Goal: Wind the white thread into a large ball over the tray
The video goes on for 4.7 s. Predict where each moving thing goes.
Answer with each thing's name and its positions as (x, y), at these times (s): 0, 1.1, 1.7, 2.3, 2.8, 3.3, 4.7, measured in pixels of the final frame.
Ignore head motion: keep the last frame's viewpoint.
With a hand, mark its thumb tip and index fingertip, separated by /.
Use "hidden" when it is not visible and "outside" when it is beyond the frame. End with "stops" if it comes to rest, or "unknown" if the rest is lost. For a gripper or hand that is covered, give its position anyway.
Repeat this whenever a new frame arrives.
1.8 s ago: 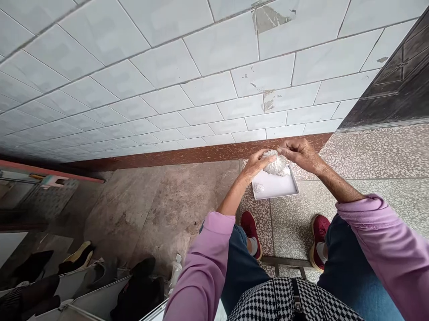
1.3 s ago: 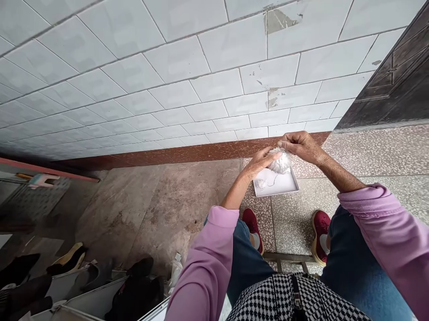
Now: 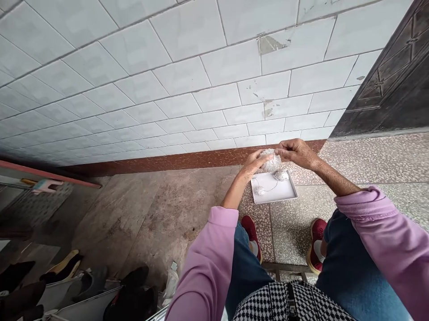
large white thread ball: (270, 160) (267, 149) (274, 161) (271, 152) (268, 150) (276, 162) (265, 152)
left hand: (274, 154)/(272, 153) (261, 141)/(263, 142) (278, 155)/(276, 152) (262, 142)/(270, 143) (264, 142)/(261, 143) (280, 155)/(276, 154) (275, 153)/(266, 145)
right hand: (270, 152)/(286, 158) (271, 156)/(281, 163) (276, 148)/(289, 156) (278, 147)/(286, 154) (274, 159)/(283, 164) (279, 151)/(289, 157) (274, 152)/(282, 160)

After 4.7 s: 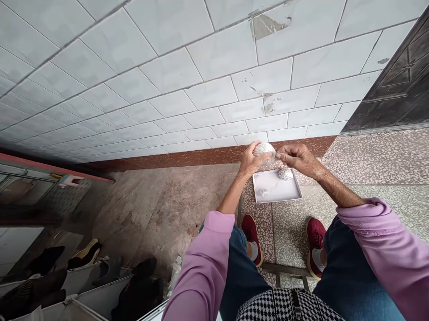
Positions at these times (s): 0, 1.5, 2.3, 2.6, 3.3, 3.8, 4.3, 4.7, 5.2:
large white thread ball: (264, 152) (270, 153) (268, 152) (265, 153) (280, 167) (257, 147) (272, 162) (278, 167) (266, 154)
left hand: (274, 154)/(266, 145) (265, 143)/(269, 143) (259, 142)/(266, 143) (265, 146)/(260, 144) (280, 163)/(281, 155) (249, 139)/(254, 139) (278, 158)/(273, 153) (282, 162)/(279, 158) (258, 142)/(265, 144)
right hand: (272, 155)/(281, 162) (279, 158)/(283, 162) (272, 160)/(276, 164) (270, 161)/(280, 169) (278, 149)/(287, 156) (275, 158)/(278, 163) (276, 155)/(288, 162) (276, 155)/(286, 160) (276, 154)/(280, 159)

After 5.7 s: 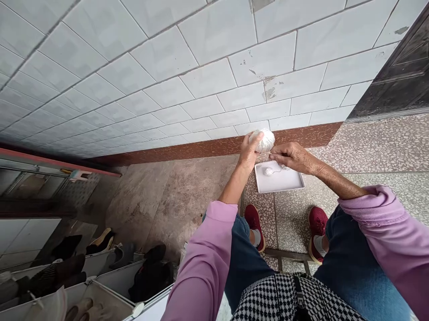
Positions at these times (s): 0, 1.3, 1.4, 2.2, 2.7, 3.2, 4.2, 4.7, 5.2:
large white thread ball: (263, 141) (259, 140) (258, 140) (248, 138) (258, 139) (258, 141) (292, 168) (277, 147) (272, 151)
left hand: (262, 131)/(259, 131) (247, 126)/(265, 132) (247, 125)/(265, 131) (239, 125)/(250, 129) (249, 124)/(261, 130) (246, 123)/(262, 132) (296, 168)/(295, 156) (272, 144)/(272, 135) (276, 150)/(270, 139)
right hand: (269, 156)/(283, 161) (274, 151)/(279, 157) (276, 149)/(281, 156) (310, 145)/(306, 145) (268, 148)/(268, 148) (272, 157)/(271, 162) (293, 129)/(307, 137) (273, 151)/(286, 157) (282, 143)/(287, 154)

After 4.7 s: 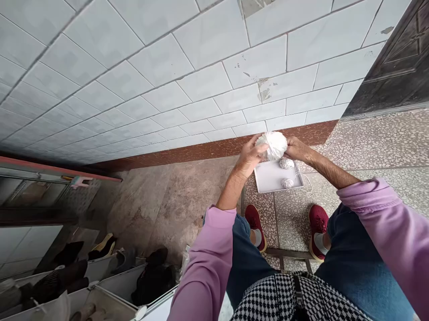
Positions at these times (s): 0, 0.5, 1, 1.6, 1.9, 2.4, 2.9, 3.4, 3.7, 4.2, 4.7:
large white thread ball: (273, 146) (268, 150) (283, 158) (263, 140) (271, 149) (285, 163) (268, 140) (272, 139) (272, 143) (276, 140) (279, 141)
left hand: (268, 143)/(268, 134) (272, 149)/(267, 139) (281, 159)/(284, 143) (259, 137)/(259, 132) (274, 149)/(271, 138) (278, 162)/(287, 142) (257, 134)/(266, 133) (261, 131)/(270, 132) (268, 134)/(272, 137) (277, 134)/(276, 131) (277, 134)/(279, 139)
right hand: (270, 151)/(283, 156) (277, 142)/(283, 152) (277, 138)/(289, 145) (270, 156)/(280, 163) (279, 145)/(290, 151) (276, 142)/(290, 148) (276, 139)/(273, 142) (271, 154)/(267, 142) (273, 157)/(270, 147) (280, 152)/(278, 145) (281, 150)/(284, 145)

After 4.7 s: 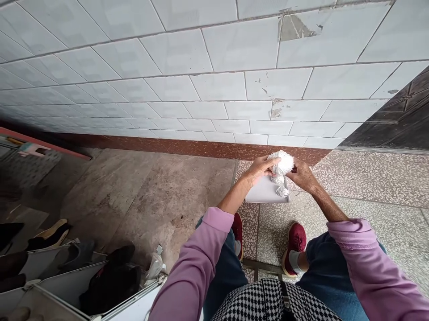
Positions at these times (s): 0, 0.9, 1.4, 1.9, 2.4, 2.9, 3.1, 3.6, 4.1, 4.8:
large white thread ball: (281, 163) (283, 168) (290, 167) (267, 154) (284, 171) (266, 152) (261, 157) (281, 173) (279, 168) (260, 158)
left hand: (282, 157)/(280, 159) (290, 164)/(285, 163) (288, 162)/(289, 159) (274, 159)/(263, 147) (282, 172)/(283, 163) (265, 149)/(262, 147) (269, 159)/(258, 148) (281, 172)/(283, 167) (277, 163)/(280, 164) (268, 158)/(256, 150)
right hand: (279, 170)/(282, 165) (298, 154)/(301, 167) (294, 154)/(298, 163) (275, 166)/(276, 174) (288, 154)/(295, 164) (270, 167)/(275, 175) (272, 169)/(274, 177) (288, 154)/(294, 165) (285, 154)/(291, 163) (262, 172)/(265, 180)

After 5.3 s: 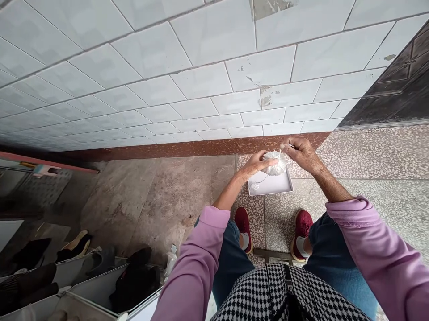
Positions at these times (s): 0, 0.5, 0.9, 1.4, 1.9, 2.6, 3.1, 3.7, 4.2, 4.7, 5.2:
large white thread ball: (274, 163) (280, 169) (257, 150) (260, 155) (276, 166) (258, 151) (277, 172) (265, 149) (257, 150) (277, 164) (274, 159)
left hand: (279, 160)/(274, 158) (278, 165)/(281, 159) (252, 141)/(257, 141) (267, 159)/(263, 144) (277, 172)/(281, 152) (263, 150)/(258, 142) (280, 171)/(284, 163) (261, 145)/(269, 141) (265, 150)/(257, 141) (278, 164)/(278, 155) (277, 162)/(276, 150)
right hand: (278, 144)/(289, 154) (271, 150)/(281, 156) (267, 154)/(276, 161) (274, 149)/(280, 158) (276, 147)/(284, 155) (264, 161)/(269, 169) (278, 148)/(289, 159) (270, 150)/(280, 159) (266, 160)/(270, 168) (280, 142)/(285, 153) (276, 141)/(285, 151)

